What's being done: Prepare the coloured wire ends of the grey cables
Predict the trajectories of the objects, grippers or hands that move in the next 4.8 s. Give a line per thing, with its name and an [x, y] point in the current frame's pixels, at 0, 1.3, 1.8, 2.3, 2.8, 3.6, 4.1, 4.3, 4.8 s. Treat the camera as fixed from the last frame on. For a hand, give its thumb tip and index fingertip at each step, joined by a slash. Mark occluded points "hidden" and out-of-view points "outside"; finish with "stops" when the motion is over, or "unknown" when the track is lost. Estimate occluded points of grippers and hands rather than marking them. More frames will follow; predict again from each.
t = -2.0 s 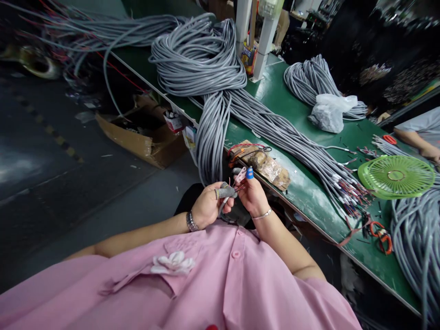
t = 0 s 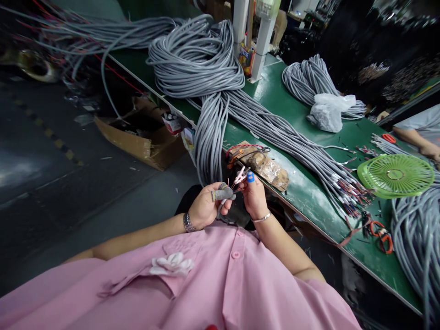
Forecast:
left hand: [232, 191]/[228, 197] [233, 190]/[230, 195] [233, 202]/[232, 206] [236, 204]/[234, 208] [236, 203]/[234, 209] [234, 199]/[232, 204] [230, 195]/[229, 198] [228, 194]/[227, 196] [233, 188]/[230, 191]
right hand: [250, 173]/[242, 178] [254, 169]/[239, 174] [238, 198]/[237, 196] [238, 202]/[239, 194] [235, 196]/[237, 197] [234, 192]/[237, 193] [236, 194]/[237, 194] [250, 183]/[243, 189] [250, 174]/[242, 181]

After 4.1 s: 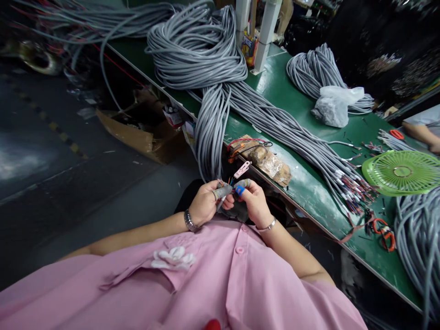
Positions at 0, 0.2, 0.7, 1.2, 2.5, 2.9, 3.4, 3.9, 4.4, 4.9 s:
grey cable with coloured wire ends: [221, 200] [220, 199] [222, 194] [222, 195] [222, 195] [221, 196] [224, 195] [219, 193] [222, 190] [223, 190]
right hand: [237, 189]/[238, 189] [251, 178]/[244, 184] [251, 168]/[244, 176] [255, 164]/[241, 170] [254, 163]/[241, 168] [250, 167]/[241, 169] [251, 164]/[241, 167] [248, 167]/[241, 170] [250, 166]/[240, 169] [257, 166]/[242, 170]

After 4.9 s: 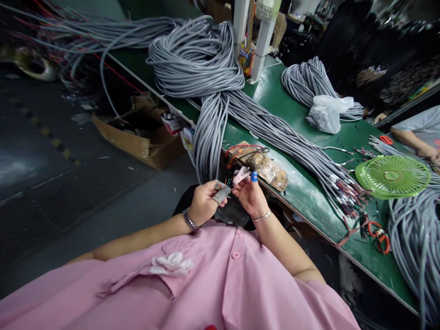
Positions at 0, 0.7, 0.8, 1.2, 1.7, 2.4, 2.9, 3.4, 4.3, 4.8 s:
grey cable with coloured wire ends: [221, 195] [221, 204] [219, 206] [221, 206] [221, 205] [221, 205] [218, 204] [222, 201] stops
left hand: [229, 193]/[228, 193] [231, 203]/[229, 204] [228, 198]/[227, 201] [231, 207]/[229, 210] [226, 197]/[227, 199] [226, 196]/[226, 198] [223, 192]/[223, 194] [231, 189]/[230, 191] [228, 191]/[228, 194] [231, 189]/[230, 191]
right hand: [255, 171]/[240, 175] [232, 199]/[231, 195] [232, 201]/[233, 192] [228, 197]/[230, 198] [231, 192]/[232, 193] [232, 190]/[232, 191] [235, 190]/[233, 192] [248, 173]/[242, 181] [248, 172]/[238, 174] [248, 170]/[239, 173]

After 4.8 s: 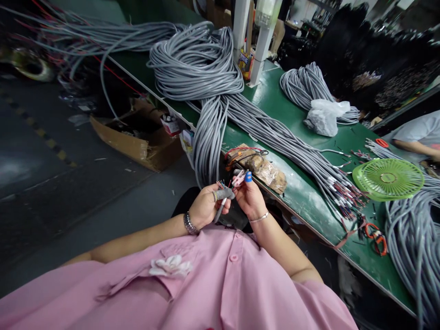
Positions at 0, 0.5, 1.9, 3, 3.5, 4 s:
grey cable with coloured wire ends: [222, 204] [220, 205] [221, 203] [220, 219] [221, 212] [221, 207]
left hand: [231, 191]/[230, 193] [227, 193]/[227, 196] [226, 190]/[227, 192] [231, 213]/[235, 203] [229, 204]/[229, 201] unknown
right hand: [247, 172]/[238, 175] [247, 174]/[239, 175] [251, 175]/[239, 179] [261, 195]/[251, 195] [273, 216]/[267, 211] [294, 181]/[287, 178]

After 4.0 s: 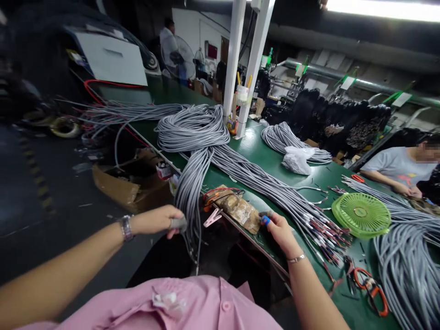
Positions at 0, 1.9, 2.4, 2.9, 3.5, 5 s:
bunch of grey cables with white sleeves: hidden [270, 201] [268, 203] [278, 205] [137, 62] [183, 244]
right hand: [264, 218]/[260, 215] [268, 217]/[264, 215] [272, 210]/[269, 209] [282, 211]/[278, 205] [282, 210]/[282, 206] [184, 256]/[185, 250]

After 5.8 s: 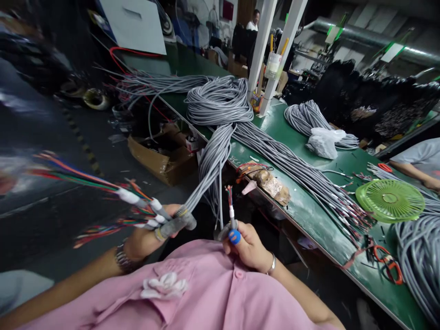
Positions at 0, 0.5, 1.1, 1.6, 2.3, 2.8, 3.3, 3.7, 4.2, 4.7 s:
bunch of grey cables with white sleeves: [168, 220] [199, 196] [214, 197] [218, 205] [223, 203] [218, 198] [218, 200] [218, 200] [221, 193] [227, 191]
left hand: [183, 221]/[186, 220] [215, 201]/[221, 201] [232, 203]/[233, 204] [233, 212]/[229, 219] [237, 210]/[233, 216] [234, 202]/[232, 208] [234, 205]/[231, 209] [235, 203]/[232, 210] [238, 203]/[235, 207] [242, 202]/[238, 206]
right hand: [232, 233]/[221, 242] [213, 220]/[211, 226] [230, 219]/[229, 217] [235, 203]/[236, 203] [237, 202]/[238, 205] [240, 202]/[240, 205] [235, 200]/[237, 203] [238, 200]/[238, 203] [256, 187]/[244, 192] [255, 183]/[245, 186]

